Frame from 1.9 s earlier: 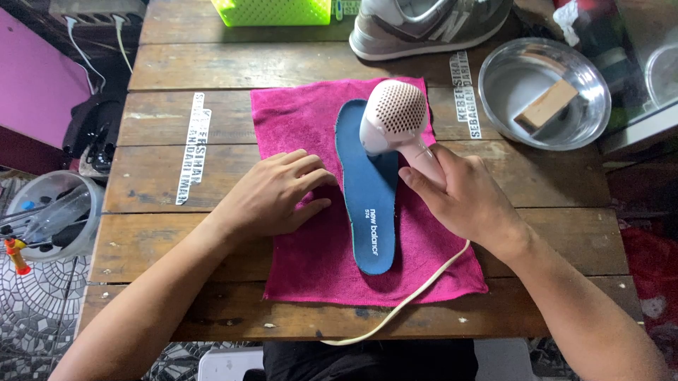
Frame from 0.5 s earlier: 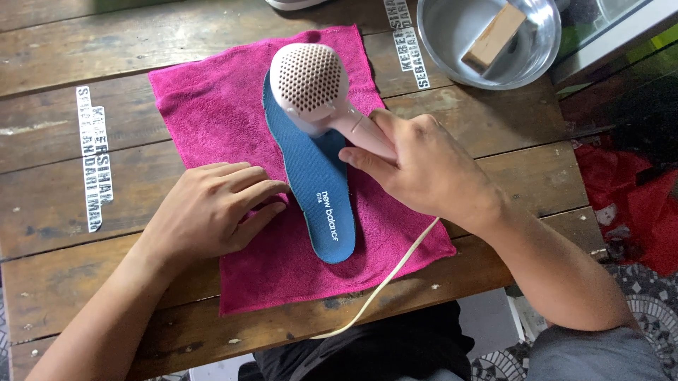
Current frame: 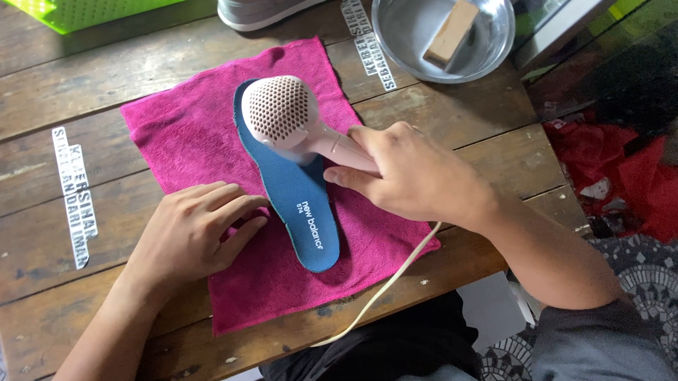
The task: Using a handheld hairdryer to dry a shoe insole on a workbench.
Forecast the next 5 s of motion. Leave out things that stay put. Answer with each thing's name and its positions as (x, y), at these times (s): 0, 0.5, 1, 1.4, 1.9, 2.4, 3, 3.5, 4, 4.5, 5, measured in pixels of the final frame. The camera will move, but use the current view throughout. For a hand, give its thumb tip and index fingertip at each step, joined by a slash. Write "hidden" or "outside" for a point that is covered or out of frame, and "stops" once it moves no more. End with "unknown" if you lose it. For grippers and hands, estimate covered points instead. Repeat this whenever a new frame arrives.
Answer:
pale pink hairdryer: (293, 127) (308, 125) (305, 145) (303, 182) (298, 197) (304, 176) (313, 200) (312, 239) (314, 200) (310, 158) (297, 147)
left hand: (265, 217)/(266, 210) (268, 219)/(267, 207) (268, 219)/(270, 207) (262, 213)/(256, 213) (224, 219)/(250, 219) (227, 219)/(273, 204) (230, 209)/(264, 207) (232, 207)/(271, 203) (233, 209)/(266, 206) (229, 208)/(271, 200) (229, 215)/(273, 205)
right hand: (327, 177)/(357, 167) (340, 175)/(377, 175) (349, 192)/(376, 189) (349, 226)/(381, 216) (347, 238)/(372, 226) (347, 221)/(379, 210) (358, 245)/(389, 237) (367, 274)/(392, 252) (371, 240)/(371, 243) (358, 201)/(382, 199) (335, 194)/(366, 183)

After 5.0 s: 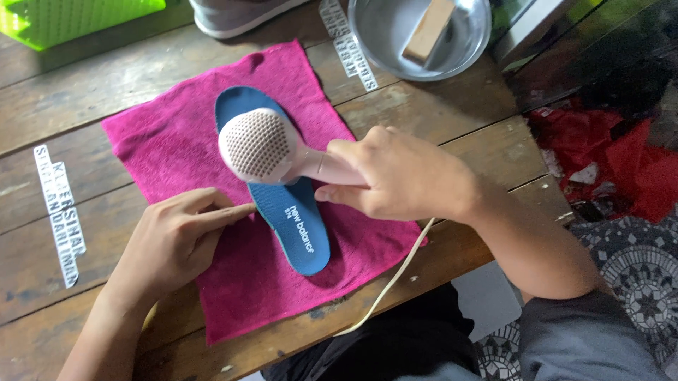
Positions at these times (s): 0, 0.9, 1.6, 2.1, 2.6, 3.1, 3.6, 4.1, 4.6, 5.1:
pale pink hairdryer: (276, 152) (224, 114) (212, 92) (244, 112) (257, 102) (263, 108) (286, 120) (290, 147) (296, 159) (303, 211)
left hand: (214, 224)/(258, 211) (201, 239)/(259, 212) (212, 233)/(256, 212) (213, 226)/(254, 208) (220, 222)/(252, 205) (226, 218)/(253, 202) (230, 220)/(248, 198) (230, 222)/(250, 202) (229, 217)/(250, 201) (215, 202)/(239, 190)
right hand: (317, 196)/(348, 183) (266, 159)/(291, 148) (249, 140)/(277, 132) (284, 161)/(313, 149) (286, 155)/(314, 135) (297, 162)/(325, 151) (315, 170)/(322, 149) (330, 192)/(355, 181) (336, 204)/(371, 192) (354, 251)/(386, 231)

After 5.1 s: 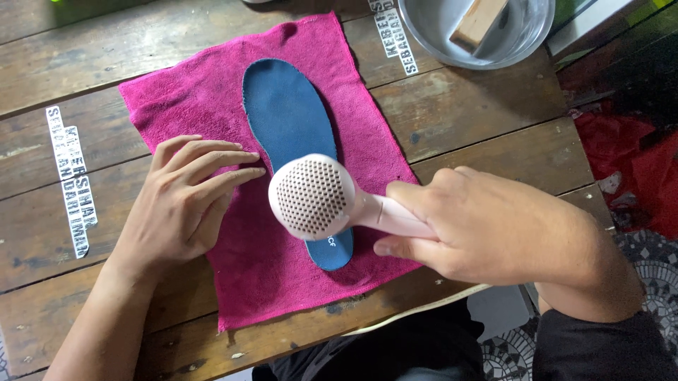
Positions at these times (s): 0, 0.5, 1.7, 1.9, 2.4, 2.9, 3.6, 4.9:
pale pink hairdryer: (331, 201) (338, 238) (306, 146) (302, 133) (307, 108) (299, 97) (288, 93) (311, 136)
left hand: (238, 184)/(264, 173) (237, 178)/(265, 167) (242, 187)/(264, 172) (250, 191)/(263, 170) (267, 211)/(287, 187) (299, 247)/(311, 213) (323, 329)/(324, 268) (304, 264)/(288, 217)
right hand: (382, 249)/(419, 231) (398, 287)/(427, 251) (343, 198)/(381, 190) (335, 187)/(367, 182) (331, 171)/(360, 164) (325, 157)/(354, 142) (312, 153)/(351, 142) (337, 196)/(371, 187)

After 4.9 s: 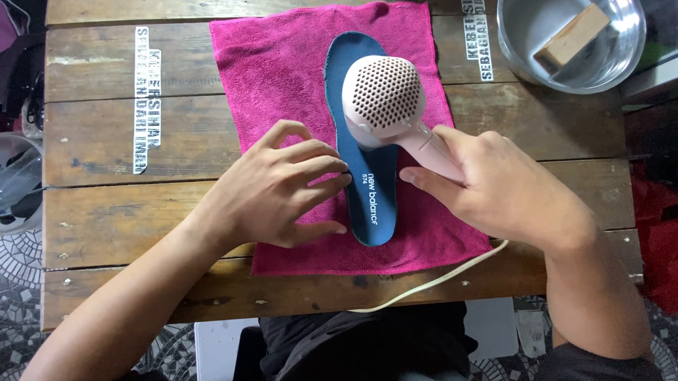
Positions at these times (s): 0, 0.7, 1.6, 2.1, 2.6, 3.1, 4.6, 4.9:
pale pink hairdryer: (392, 111) (395, 152) (386, 193) (391, 126) (396, 102) (402, 86) (395, 55) (394, 52)
left hand: (353, 229)/(348, 181) (331, 175)/(340, 175) (295, 141)/(338, 123) (289, 147)/(335, 125) (292, 149)/(335, 126) (308, 139)/(337, 128) (347, 274)/(375, 195) (347, 282)/(374, 208)
right hand: (403, 173)/(431, 175) (421, 213)/(471, 206) (436, 248)/(470, 235) (411, 185)/(437, 189) (407, 168)/(418, 160) (410, 151)/(448, 161) (392, 112)/(423, 121) (391, 104)/(416, 101)

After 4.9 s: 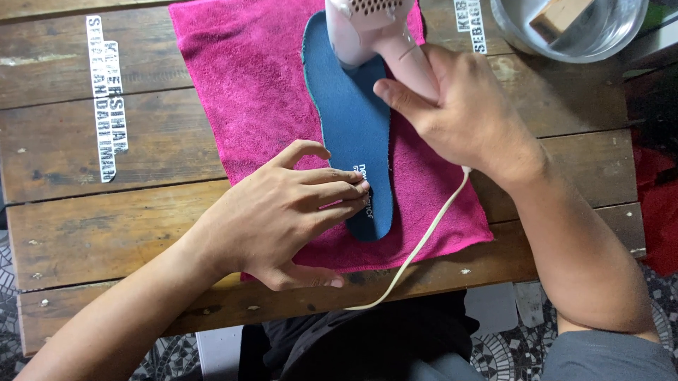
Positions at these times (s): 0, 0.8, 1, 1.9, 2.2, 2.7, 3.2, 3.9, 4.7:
pale pink hairdryer: (377, 28) (381, 43) (385, 47) (394, 58) (396, 62) (403, 68) (408, 76) (408, 88) (415, 113)
left hand: (344, 284)/(367, 203) (361, 231)/(359, 221) (356, 223)/(351, 207) (348, 246)/(352, 176) (345, 238)/(353, 169) (344, 227)/(351, 159) (342, 205)/(332, 148) (292, 158)/(324, 154) (289, 159)/(320, 155)
right hand: (378, 87)/(405, 81) (386, 97)/(422, 95) (390, 102)/(425, 101) (400, 117)/(433, 114) (404, 120)/(440, 117) (412, 131)/(463, 137) (418, 138)/(461, 138) (421, 156)/(468, 168) (436, 180)/(492, 185)

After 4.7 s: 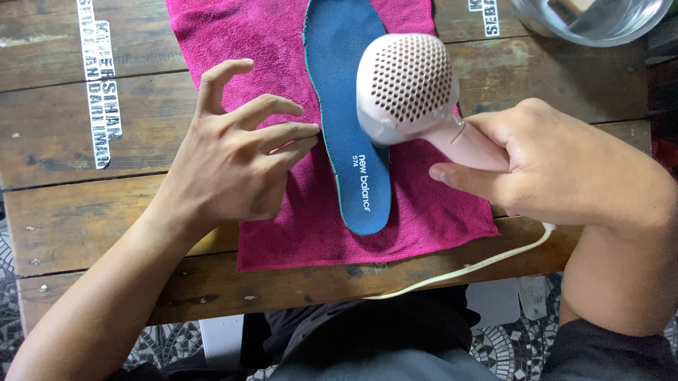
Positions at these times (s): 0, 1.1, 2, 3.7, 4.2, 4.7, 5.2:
pale pink hairdryer: (418, 101) (425, 129) (425, 151) (469, 183) (400, 183) (386, 174) (384, 179)
left hand: (285, 149)/(317, 144) (292, 132)/(316, 128) (308, 138)/(315, 131) (290, 111)/(316, 92) (277, 135)/(323, 131) (271, 130)/(324, 128) (274, 132)/(323, 126)
right hand: (439, 173)/(498, 180) (450, 195)/(500, 202) (458, 214)/(510, 209) (522, 244)/(552, 246) (477, 240)/(497, 247) (453, 226)/(498, 212) (441, 231)/(489, 217)

